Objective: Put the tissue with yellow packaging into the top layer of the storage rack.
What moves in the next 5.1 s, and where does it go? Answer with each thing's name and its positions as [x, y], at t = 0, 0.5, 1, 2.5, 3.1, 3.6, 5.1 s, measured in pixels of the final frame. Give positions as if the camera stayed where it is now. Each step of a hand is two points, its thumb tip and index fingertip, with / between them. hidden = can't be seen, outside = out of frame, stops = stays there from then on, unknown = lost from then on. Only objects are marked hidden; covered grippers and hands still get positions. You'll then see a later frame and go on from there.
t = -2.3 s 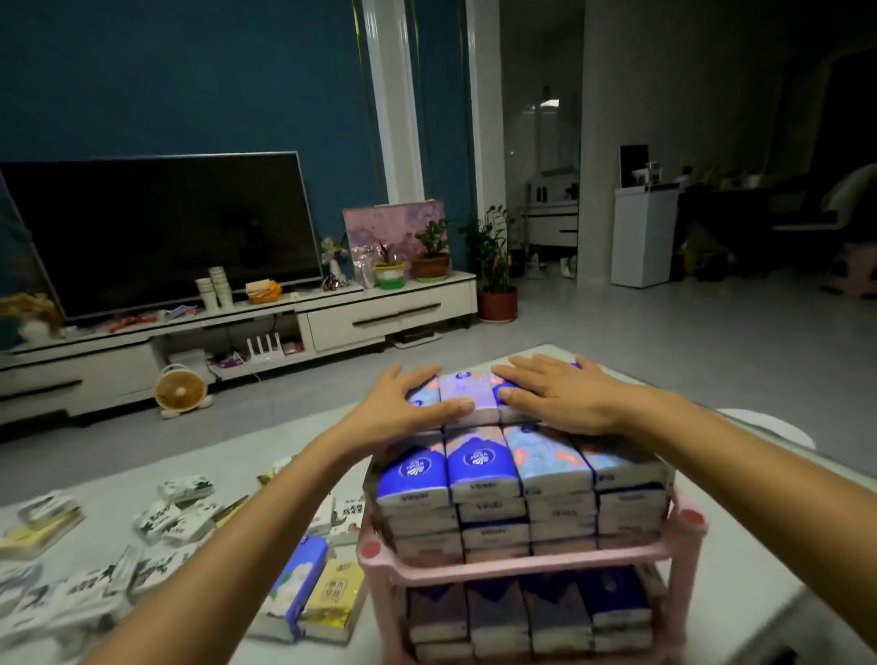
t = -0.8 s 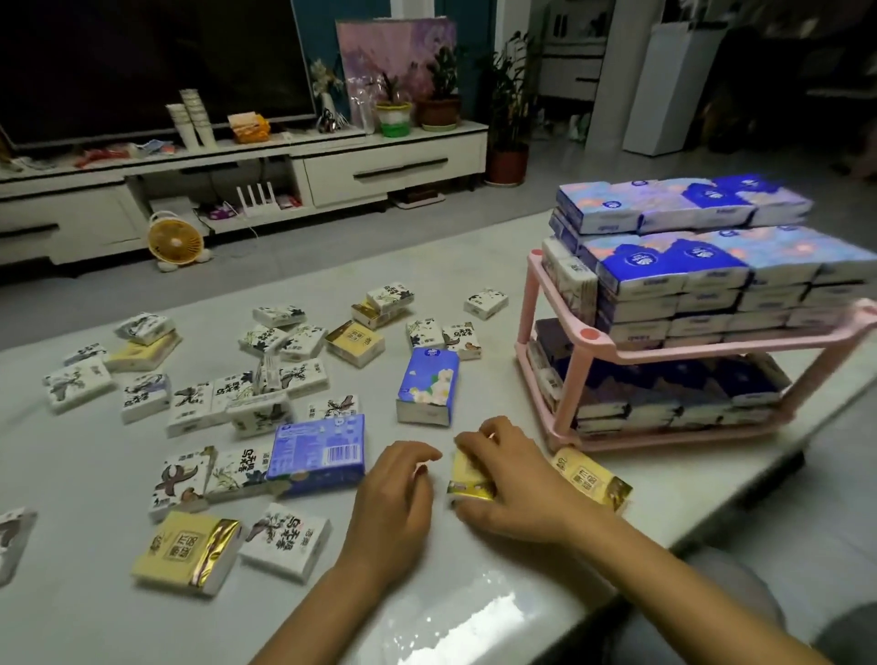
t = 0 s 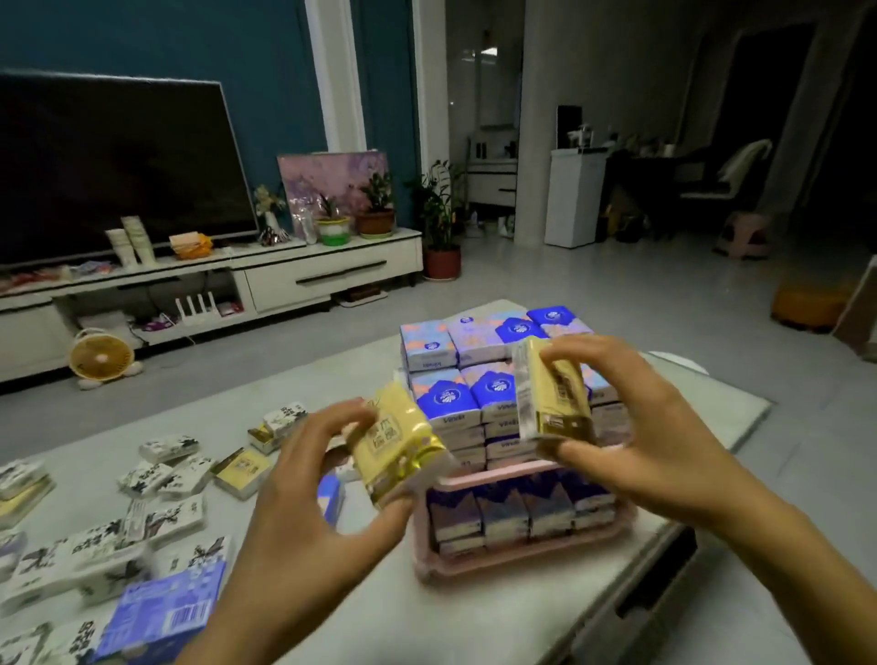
yellow tissue pack: [397, 443] [451, 380] stops
yellow tissue pack: [552, 391] [506, 381] [498, 374] stops
yellow tissue pack: [243, 472] [243, 472] [243, 472] outside outside [280, 655] [546, 364]
yellow tissue pack: outside outside outside outside outside [327, 594] [639, 322]
left hand: [410, 517]/[388, 415] [453, 411]/[446, 367] [451, 399]/[443, 363] [23, 655]/outside outside outside/[298, 575] [524, 322]/[472, 277]
right hand: [542, 452]/[525, 354] [504, 387]/[483, 355] [500, 383]/[480, 356] [306, 639]/[301, 617] [317, 632]/[306, 616] [348, 642]/[312, 598] [677, 320]/[664, 312]

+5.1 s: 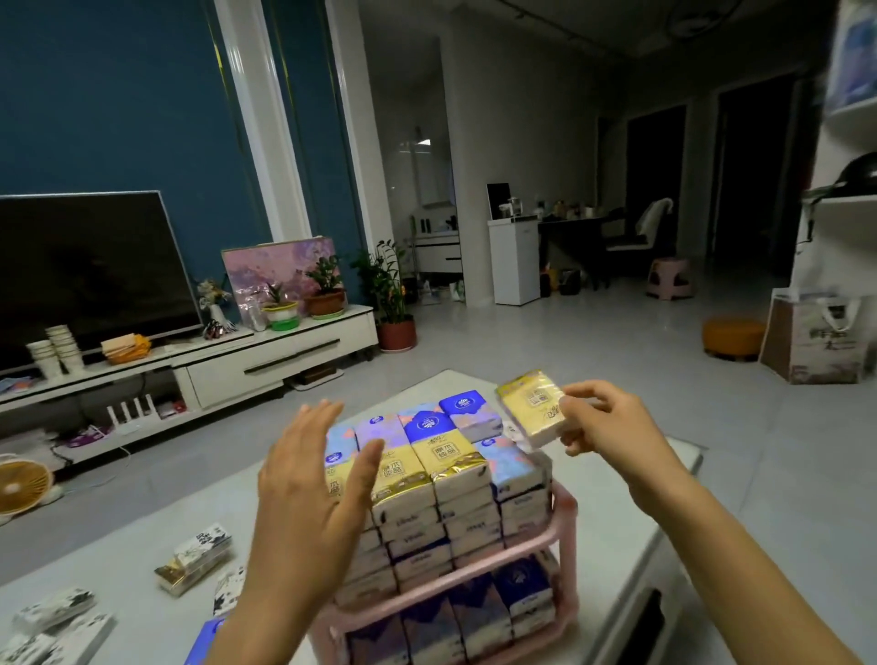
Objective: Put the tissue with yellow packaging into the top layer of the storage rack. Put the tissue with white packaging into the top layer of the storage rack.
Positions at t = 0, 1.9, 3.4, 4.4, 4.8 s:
yellow tissue pack: [536, 406] [501, 457] stops
left hand: [383, 447]/[350, 392] [353, 426]/[341, 418] outside outside outside
right hand: [564, 403]/[552, 396] [420, 423]/[427, 397] outside outside outside

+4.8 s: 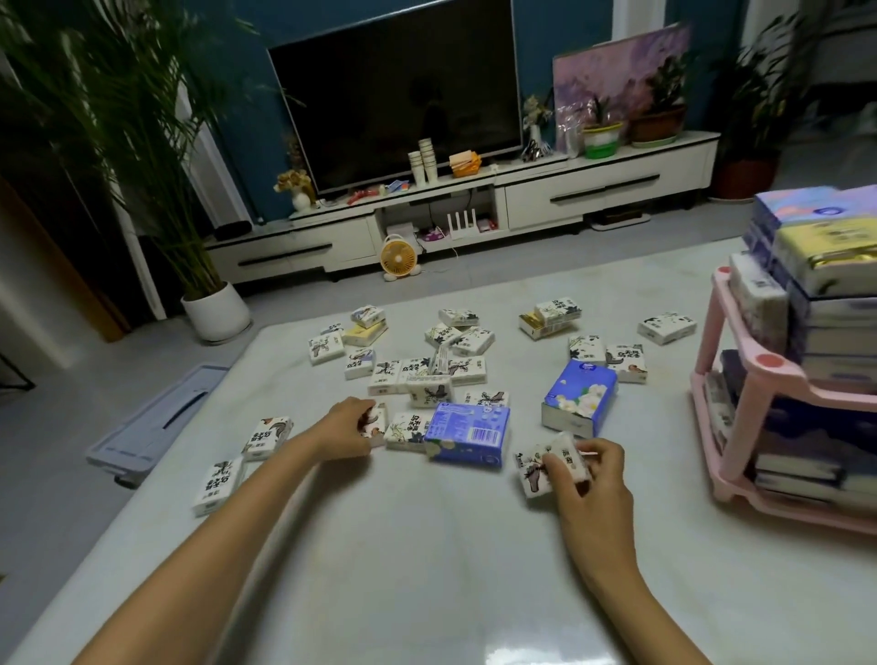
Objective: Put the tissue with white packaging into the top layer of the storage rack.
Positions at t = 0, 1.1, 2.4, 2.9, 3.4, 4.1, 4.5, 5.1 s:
white printed tissue pack: [551, 465] outside outside stops
white printed tissue pack: [374, 422] [832, 177] [817, 195] stops
white printed tissue pack: [408, 429] [408, 429] [408, 429] [414, 429] [390, 477] [389, 411] outside outside
white printed tissue pack: [484, 399] [484, 399] [484, 399] [484, 399] [481, 406] [520, 365] outside outside
left hand: [381, 439]/[374, 416] [807, 210]/[828, 151] [503, 363]/[510, 345] [402, 452]/[408, 408] [414, 497]/[383, 422] [424, 457]/[394, 346] outside outside
right hand: [546, 456]/[571, 447] outside [571, 416]/[551, 385] [530, 475]/[513, 445] [482, 421]/[462, 395] [518, 399]/[489, 319] outside outside

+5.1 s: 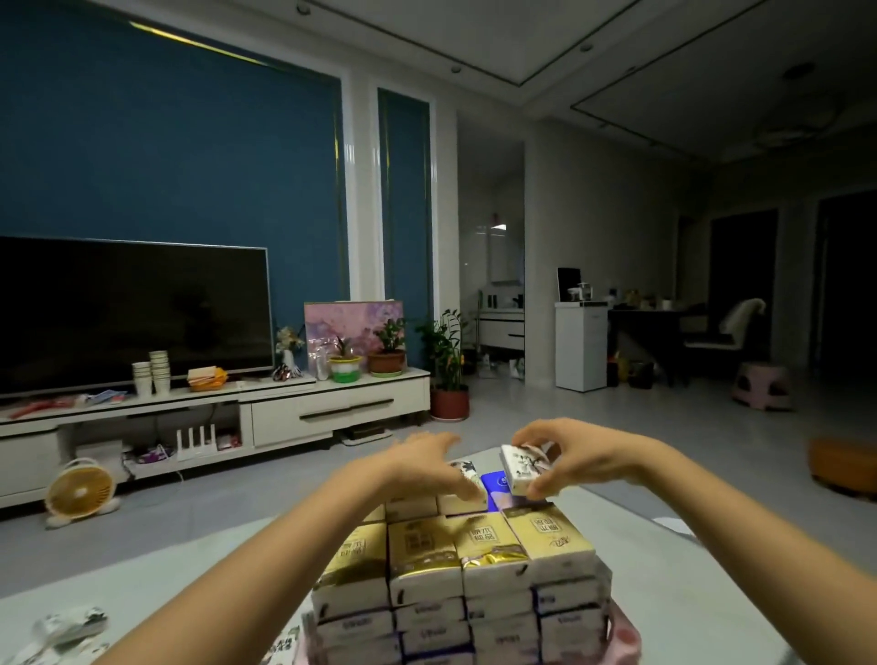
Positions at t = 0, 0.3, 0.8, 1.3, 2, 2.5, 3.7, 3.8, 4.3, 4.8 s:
white printed tissue pack: [525, 468] [508, 482] hidden hidden hidden hidden [509, 476] stops
white printed tissue pack: [237, 644] [237, 644] [237, 644] [237, 644] [237, 644] [237, 644] outside outside [343, 527] [372, 539]
white printed tissue pack: [282, 647] [282, 647] [282, 647] [282, 647] hidden hidden outside outside [410, 527] [409, 534]
left hand: [479, 488]/[461, 434] [379, 437]/[370, 431] [381, 439]/[380, 426] [408, 472]/[411, 452] outside outside outside outside [325, 591]/[323, 500] [365, 567]/[359, 537]
right hand: [521, 492]/[504, 445] [487, 493]/[481, 448] [454, 463]/[445, 445] [431, 496]/[428, 467] outside outside/[256, 633] outside outside [387, 574]/[375, 507] [416, 546]/[402, 531]

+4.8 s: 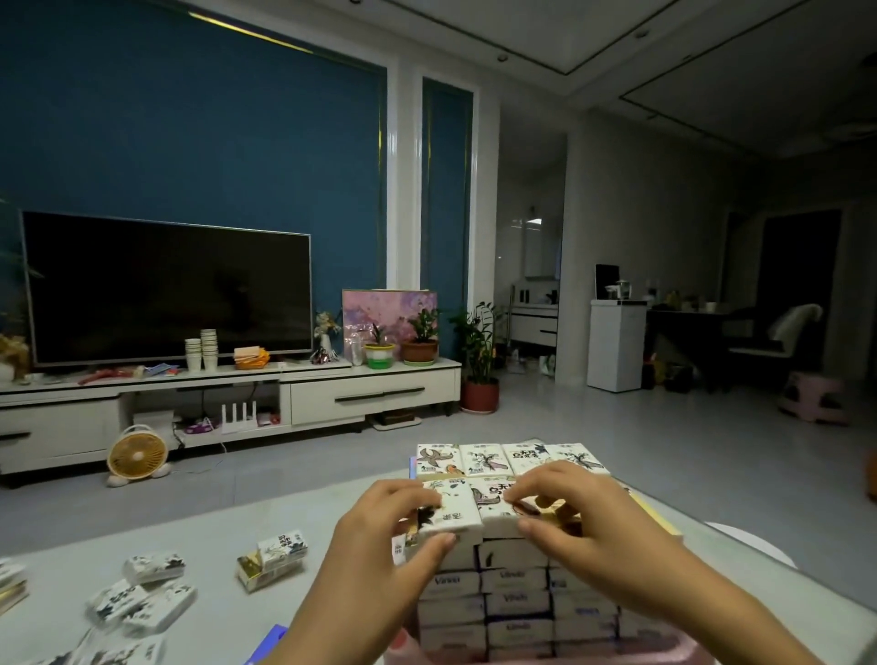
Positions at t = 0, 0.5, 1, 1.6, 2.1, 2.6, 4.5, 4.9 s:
white printed tissue pack: [76, 658] [76, 658] [76, 658] [76, 658] [76, 658] [76, 658] [556, 496] [558, 497]
white printed tissue pack: outside outside outside outside outside outside hidden [634, 582]
left hand: [460, 527]/[458, 497] [448, 517]/[449, 487] [446, 515]/[442, 481] [410, 504]/[410, 483] outside outside unknown
right hand: [506, 512]/[490, 498] [505, 507]/[496, 489] [502, 503]/[495, 486] [494, 498]/[479, 470] outside outside/[113, 605] [568, 499]/[554, 456] outside/[620, 511]

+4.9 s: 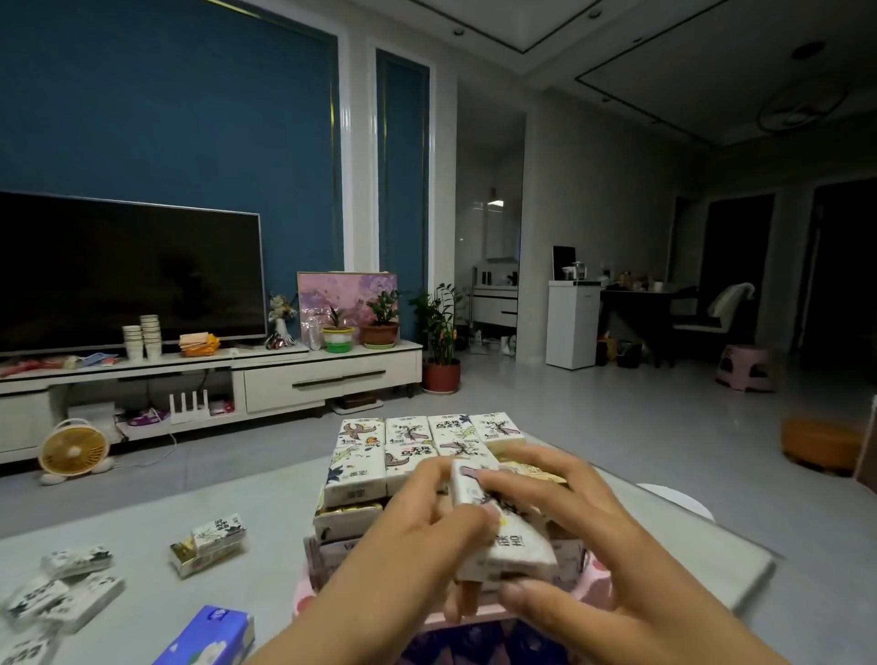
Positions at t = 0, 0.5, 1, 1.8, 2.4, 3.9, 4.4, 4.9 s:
white printed tissue pack: [355, 474] [355, 474] [355, 474] [355, 474] [355, 474] outside [336, 437] [375, 446]
white printed tissue pack: [500, 528] [538, 473] [524, 462] stops
left hand: [498, 490]/[495, 466] [315, 417]/[316, 389] [351, 441]/[369, 431] [347, 398]/[358, 405] [262, 431]/[280, 422] outside outside/[161, 646] [325, 512]/[320, 450]
right hand: [509, 638]/[482, 462] [532, 485]/[522, 420] [528, 464]/[525, 447] [496, 404]/[479, 450] [476, 380]/[478, 379] outside/[249, 655] [324, 488]/[295, 379] [376, 479]/[353, 400]

